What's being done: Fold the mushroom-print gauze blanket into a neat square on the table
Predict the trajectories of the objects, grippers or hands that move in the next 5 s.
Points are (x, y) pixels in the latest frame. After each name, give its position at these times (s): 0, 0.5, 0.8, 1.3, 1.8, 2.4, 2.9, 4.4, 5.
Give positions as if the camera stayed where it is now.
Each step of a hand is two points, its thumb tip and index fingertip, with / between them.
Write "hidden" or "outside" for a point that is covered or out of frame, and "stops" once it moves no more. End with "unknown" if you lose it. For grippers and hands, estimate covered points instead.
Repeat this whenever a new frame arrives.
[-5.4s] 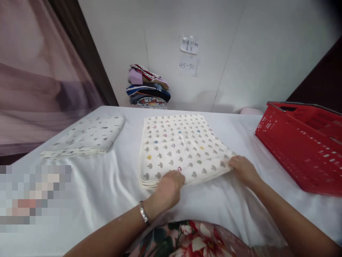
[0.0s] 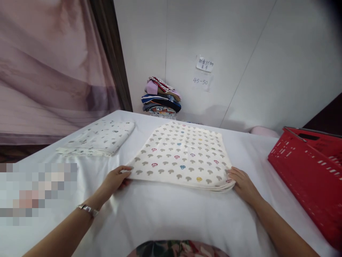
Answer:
left hand: (132, 172)/(132, 170) (131, 174)/(133, 171) (138, 175)/(137, 169) (172, 186)/(174, 183) (172, 178)/(173, 178) (171, 173)/(173, 174) (173, 180)/(174, 182) (177, 187)/(175, 188) (178, 187)/(179, 189)
right hand: (232, 181)/(227, 176) (236, 191)/(231, 188) (232, 196)/(225, 190) (201, 192)/(199, 191) (204, 186)/(200, 184) (203, 184)/(197, 184) (200, 189)/(199, 192) (203, 191)/(200, 193) (202, 193)/(199, 195)

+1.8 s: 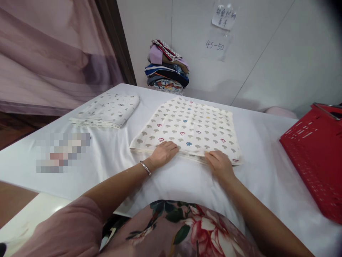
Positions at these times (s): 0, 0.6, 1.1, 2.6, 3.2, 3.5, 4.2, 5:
left hand: (176, 151)/(177, 151) (176, 146)/(178, 147) (178, 153)/(179, 154) (182, 158)/(180, 160) (182, 158)/(183, 160) (183, 160)/(182, 160) (182, 144)/(184, 146) (182, 158)/(182, 157)
right hand: (207, 159)/(203, 157) (206, 158)/(200, 157) (203, 161)/(202, 165) (205, 164)/(202, 165) (204, 165)/(202, 166) (206, 163)/(201, 162) (210, 152)/(205, 152) (204, 166)/(201, 164)

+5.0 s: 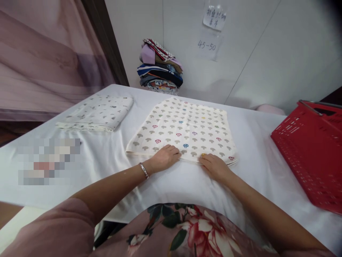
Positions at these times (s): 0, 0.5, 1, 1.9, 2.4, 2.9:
left hand: (180, 158)/(180, 157) (178, 156)/(180, 156) (177, 152)/(178, 154) (177, 156)/(179, 158) (177, 165)/(174, 168) (175, 165)/(174, 168)
right hand: (202, 165)/(199, 163) (203, 163)/(198, 162) (205, 161)/(200, 159) (212, 167)/(200, 165) (208, 174)/(198, 172) (186, 164)/(181, 152)

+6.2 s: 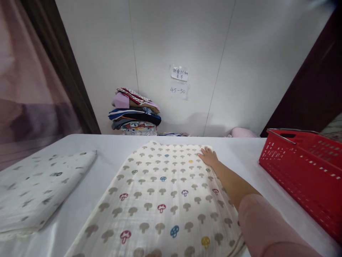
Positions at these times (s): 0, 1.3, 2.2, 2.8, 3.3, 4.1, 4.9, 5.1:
mushroom-print gauze blanket: (168, 191) (173, 194) (174, 201) (181, 200) (183, 205) (181, 212) (178, 215) (178, 214)
right hand: (199, 153)/(201, 149) (202, 159)/(202, 155) outside/(233, 249) outside/(225, 254) outside outside stops

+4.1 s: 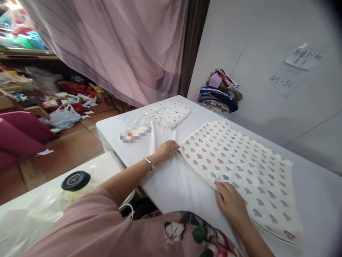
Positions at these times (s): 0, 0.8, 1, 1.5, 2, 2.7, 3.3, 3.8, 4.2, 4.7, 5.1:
left hand: (177, 150)/(180, 149) (179, 147)/(177, 151) (179, 147)/(178, 151) (175, 150)/(179, 152) (172, 152)/(175, 152) (169, 154)/(173, 152) (174, 153)/(177, 153) (176, 153)/(174, 154) (176, 153)/(178, 151) (188, 165)/(186, 168) (189, 166)/(186, 169)
right hand: (219, 191)/(215, 184) (220, 190)/(215, 183) (219, 190)/(215, 183) (218, 190)/(214, 183) (218, 190)/(214, 183) (218, 190)/(215, 183) (219, 190)/(215, 183) (203, 180)/(200, 172) (195, 167)/(192, 165) stops

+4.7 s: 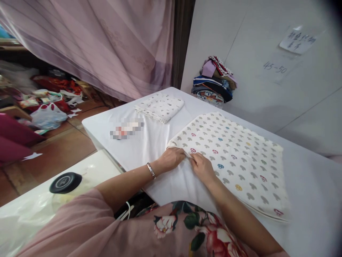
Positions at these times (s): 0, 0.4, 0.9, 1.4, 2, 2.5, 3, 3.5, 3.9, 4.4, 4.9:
left hand: (184, 158)/(182, 160) (184, 158)/(181, 162) (185, 161)/(184, 162) (184, 161)/(183, 162) (183, 159)/(185, 159) (183, 160)/(183, 162) (183, 160)/(183, 161) (182, 159)/(183, 161) (181, 157)/(184, 157) (181, 154)/(187, 155) (188, 159)/(194, 160)
right hand: (192, 158)/(188, 157) (192, 158)/(188, 156) (192, 158)/(187, 157) (193, 159)/(189, 156) (191, 160)/(189, 163) (195, 157)/(191, 159) (193, 160)/(187, 158) (190, 167)/(185, 162) (204, 173)/(197, 165) (217, 176)/(205, 164) (218, 175)/(205, 165)

